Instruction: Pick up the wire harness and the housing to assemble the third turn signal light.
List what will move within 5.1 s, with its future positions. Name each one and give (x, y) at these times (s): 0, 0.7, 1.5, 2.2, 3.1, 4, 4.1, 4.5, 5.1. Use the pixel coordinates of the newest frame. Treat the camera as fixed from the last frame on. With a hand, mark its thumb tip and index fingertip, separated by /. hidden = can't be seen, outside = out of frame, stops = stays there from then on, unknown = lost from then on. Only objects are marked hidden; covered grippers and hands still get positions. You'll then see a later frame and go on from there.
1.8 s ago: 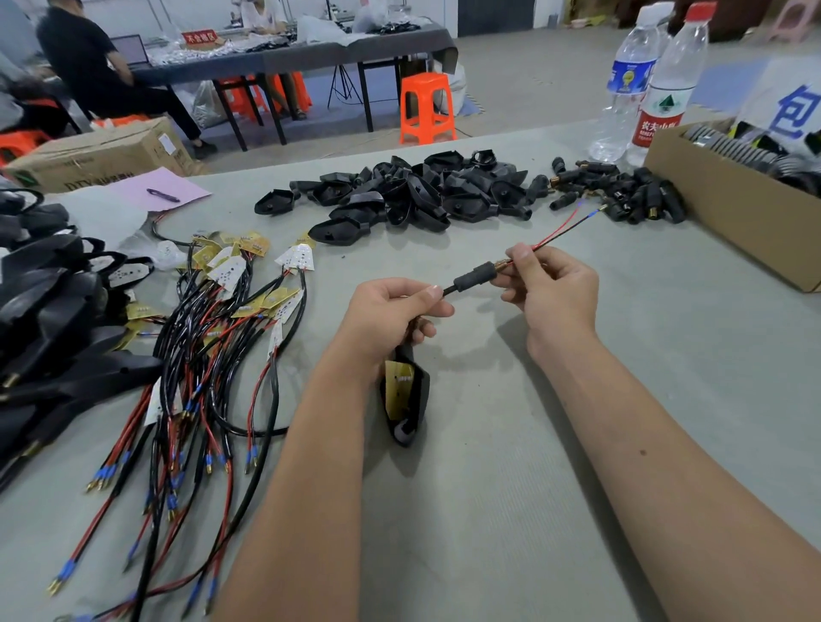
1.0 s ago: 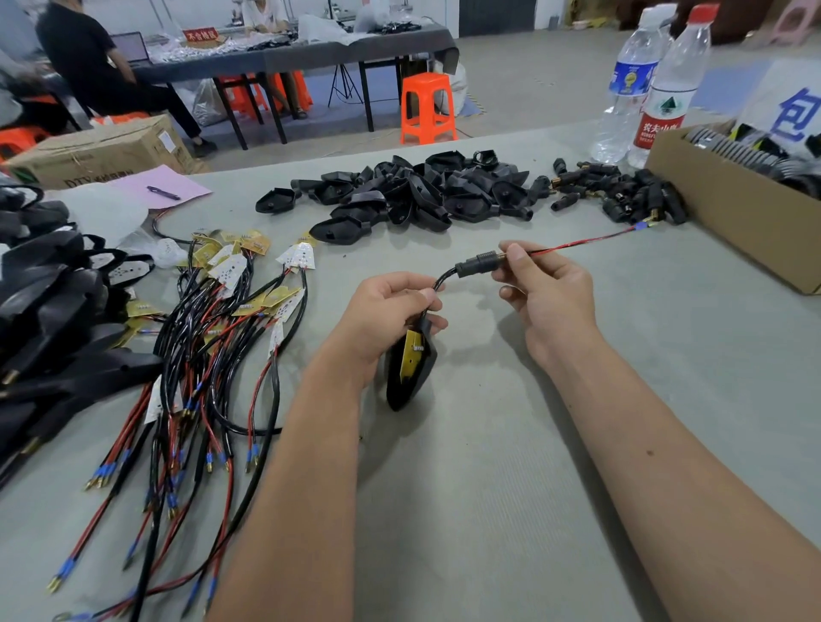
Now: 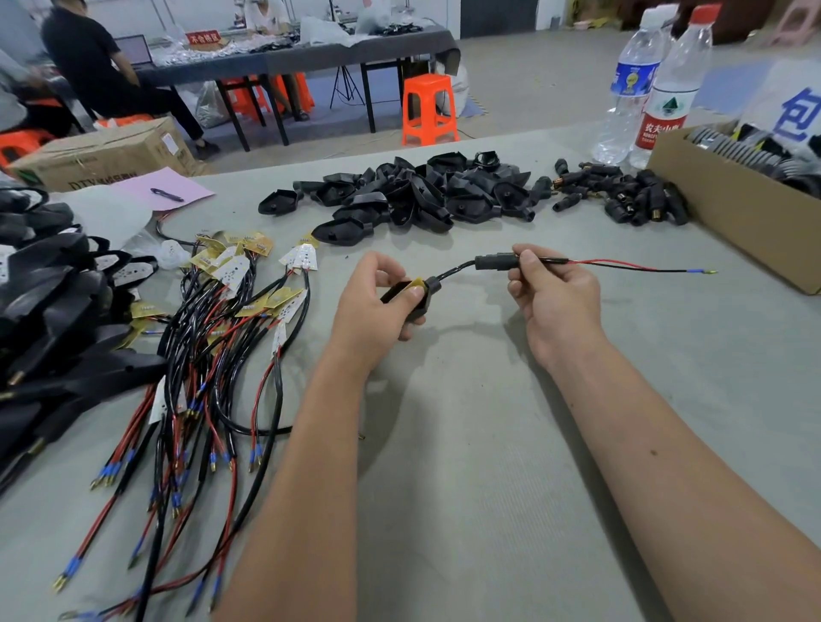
left hand: (412, 289)/(403, 281) (403, 266)/(395, 285) (414, 287)/(400, 282) (412, 301)/(396, 292) (395, 274)/(403, 285) (444, 294)/(443, 282) (440, 292)/(440, 286) (437, 299)/(434, 298) (445, 310)/(440, 298)
right hand: (522, 260)/(514, 254) (520, 255)/(516, 253) (542, 254)/(525, 262) (548, 263)/(533, 257) (528, 258)/(518, 255) (494, 263)/(495, 261) (494, 263)/(493, 261) (511, 262)/(510, 260) (479, 264)/(473, 275)

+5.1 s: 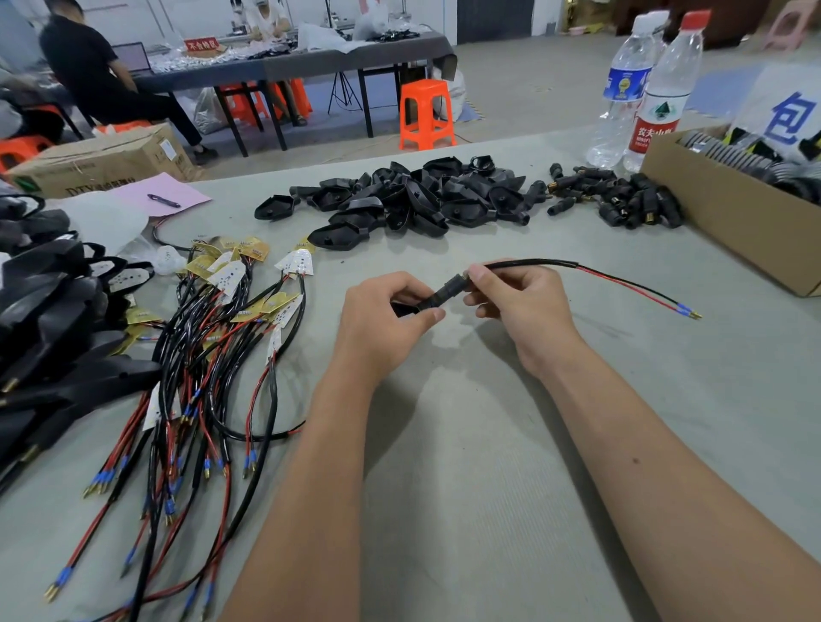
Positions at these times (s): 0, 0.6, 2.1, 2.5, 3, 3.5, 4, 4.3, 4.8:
black turn signal light with cable: (410, 307) (412, 305) (439, 289) (434, 291) (441, 283) (439, 280) (428, 281) (421, 278) (413, 290)
left hand: (440, 313)/(434, 302) (443, 310)/(433, 306) (410, 293)/(399, 306) (406, 289)/(397, 287) (421, 281)/(415, 282) (421, 289)/(422, 285) (407, 287)/(409, 287) (399, 285)/(399, 286) (393, 294)/(394, 296)
right hand: (474, 268)/(467, 279) (477, 266)/(471, 272) (506, 256)/(501, 270) (514, 254)/(498, 275) (522, 252)/(505, 268) (520, 249)/(522, 265) (504, 253)/(504, 268) (513, 252)/(512, 258) (500, 272)/(511, 277)

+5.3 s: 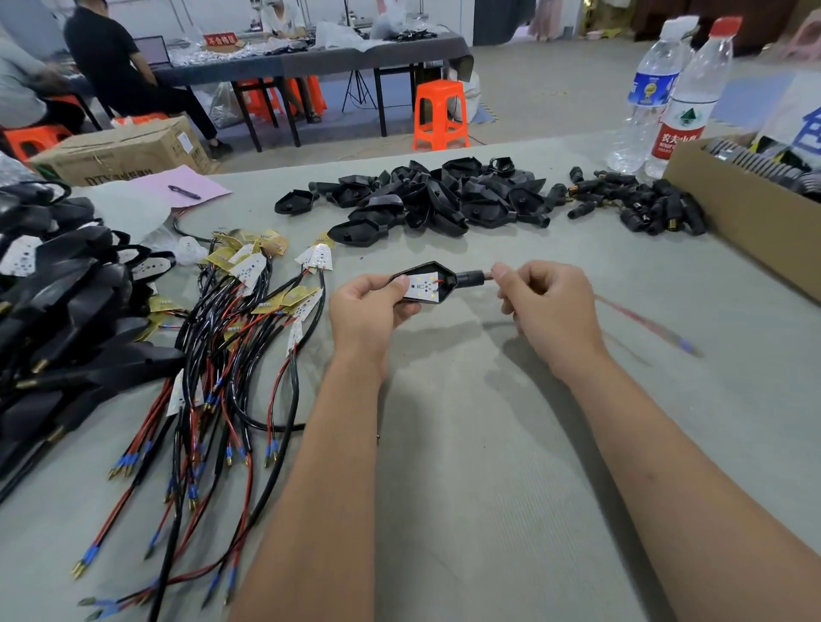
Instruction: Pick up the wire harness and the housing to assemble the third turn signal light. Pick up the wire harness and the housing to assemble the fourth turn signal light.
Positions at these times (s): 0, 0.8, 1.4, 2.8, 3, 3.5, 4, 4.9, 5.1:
black turn signal light with cable: (426, 283) (278, 220) outside hidden hidden hidden hidden hidden hidden
wire harness with white LED board: hidden hidden hidden (402, 276) (478, 275) (484, 285) (431, 265) (499, 278) (537, 299)
black plastic light housing: (355, 232) (355, 232) (355, 232) (355, 232) (347, 229) (377, 225) (388, 240) (416, 295) (425, 304)
left hand: (404, 285)/(406, 287) (274, 314)/(280, 324) outside (352, 247)/(357, 234) (390, 245)/(376, 242) (395, 224)/(357, 219) (405, 227)/(383, 264) (426, 319)/(406, 291) (430, 330)/(406, 297)
right hand: (495, 267)/(504, 298) (263, 250)/(312, 241) outside (417, 290)/(437, 287) (494, 298)/(503, 301) (476, 293)/(507, 300) (441, 267)/(451, 253) (472, 268)/(505, 301) (525, 259)/(532, 297)

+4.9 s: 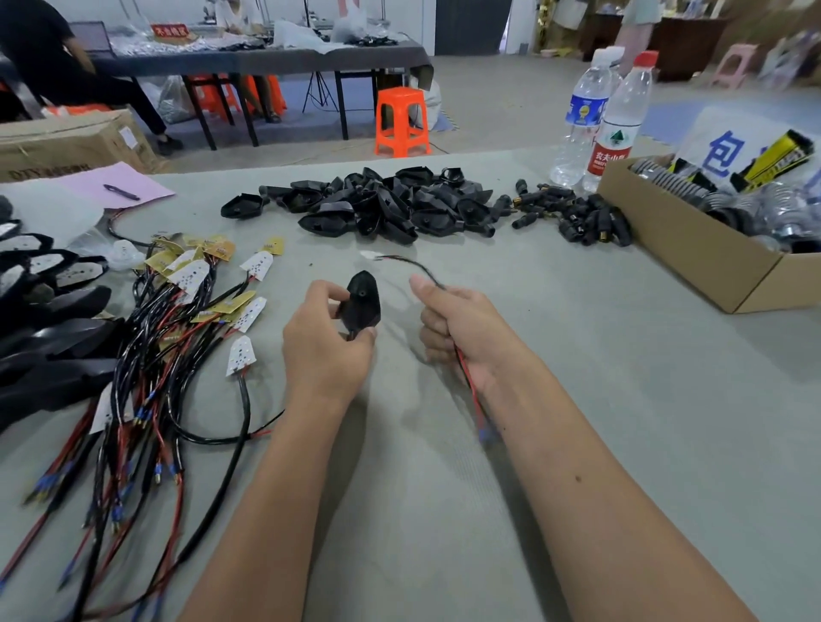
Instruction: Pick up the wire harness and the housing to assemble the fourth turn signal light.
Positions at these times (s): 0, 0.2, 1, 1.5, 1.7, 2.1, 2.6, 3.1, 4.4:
wire harness with white LED board: (439, 287) (475, 307) (488, 291) (485, 299) (494, 300) (497, 299) (495, 302) (490, 305) (467, 302)
black plastic light housing: (362, 303) (371, 311) (386, 319) (389, 324) (385, 318) (392, 318) (398, 309) (402, 305) (416, 297)
left hand: (371, 327)/(350, 300) (375, 338)/(350, 306) (382, 322)/(350, 281) (367, 311)/(373, 303) (400, 320)/(363, 314) (372, 343)/(368, 332) (376, 338)/(366, 328) (384, 332)/(370, 325) (346, 299)/(349, 292)
right hand: (414, 277)/(444, 309) (465, 269)/(470, 306) (407, 304)/(411, 302) (403, 295)/(404, 293) (417, 294)/(419, 291) (414, 304)/(419, 302) (422, 305)/(428, 307) (408, 304)/(416, 307) (499, 268)/(437, 270)

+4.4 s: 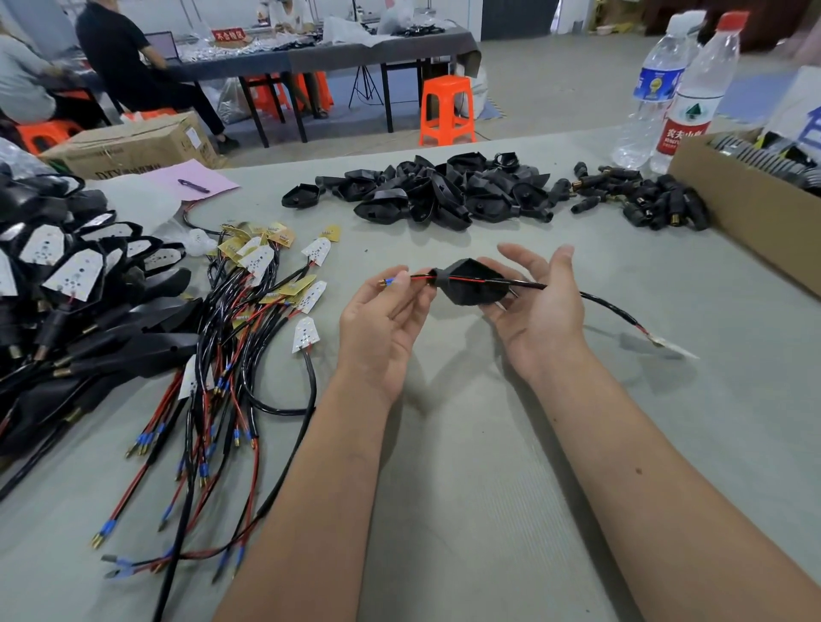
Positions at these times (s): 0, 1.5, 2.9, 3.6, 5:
wire harness with white LED board: (529, 285) (410, 273) (368, 289) (361, 288) (359, 285)
black plastic light housing: (471, 282) (443, 281) (439, 296) (438, 308) (441, 286)
left hand: (406, 280)/(409, 274) (399, 272)/(408, 282) (399, 288)/(394, 284) (395, 290)/(390, 287) (414, 288)/(415, 286)
right hand: (563, 250)/(496, 253) (507, 255)/(475, 265) (480, 276)/(477, 273) (474, 284)/(468, 281) (459, 288)/(466, 289)

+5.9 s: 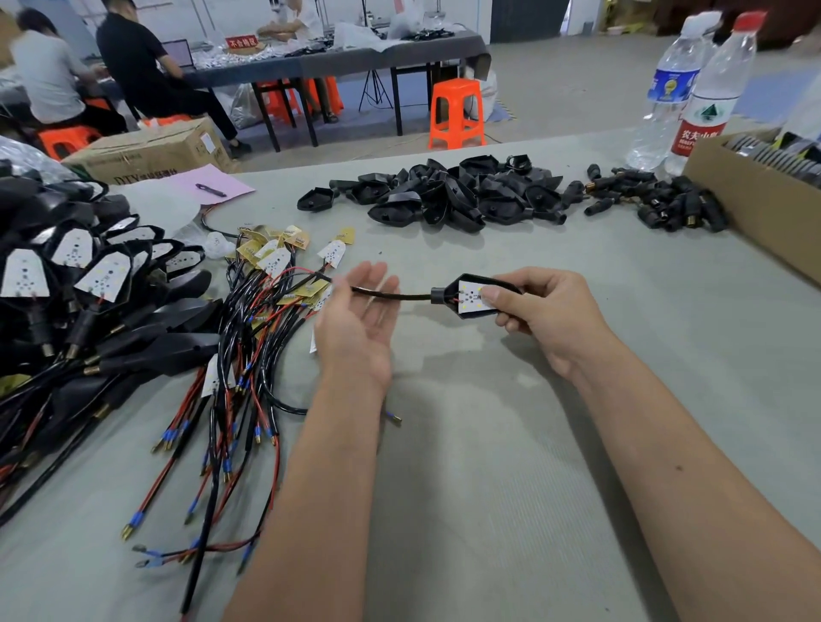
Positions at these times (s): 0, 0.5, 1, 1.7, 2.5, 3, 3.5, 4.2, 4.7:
wire harness with white LED board: (378, 294) (369, 323) (381, 315) (447, 323) (531, 312) (503, 342) (445, 391) (446, 394) (454, 382)
black plastic light housing: (475, 295) (487, 322) (482, 309) (562, 366) (504, 428) (497, 470) (511, 550) stops
black rubber mounting stem: hidden hidden hidden hidden hidden (618, 243) (504, 276) (497, 283) (480, 290)
left hand: (343, 277)/(375, 270) (324, 278)/(338, 265) (319, 274)/(335, 287) (419, 252)/(440, 247) (574, 243)/(580, 241) (551, 264)/(550, 271) (451, 287)/(466, 300) (468, 295)/(459, 303) (459, 304)/(447, 298)
right hand: (484, 295)/(487, 289) (490, 317)/(498, 315) (490, 305)/(499, 308) (559, 352)/(599, 367) (641, 246)/(634, 242) (604, 245)/(616, 232) (519, 275)/(508, 262) (512, 280)/(499, 264) (493, 282)/(487, 271)

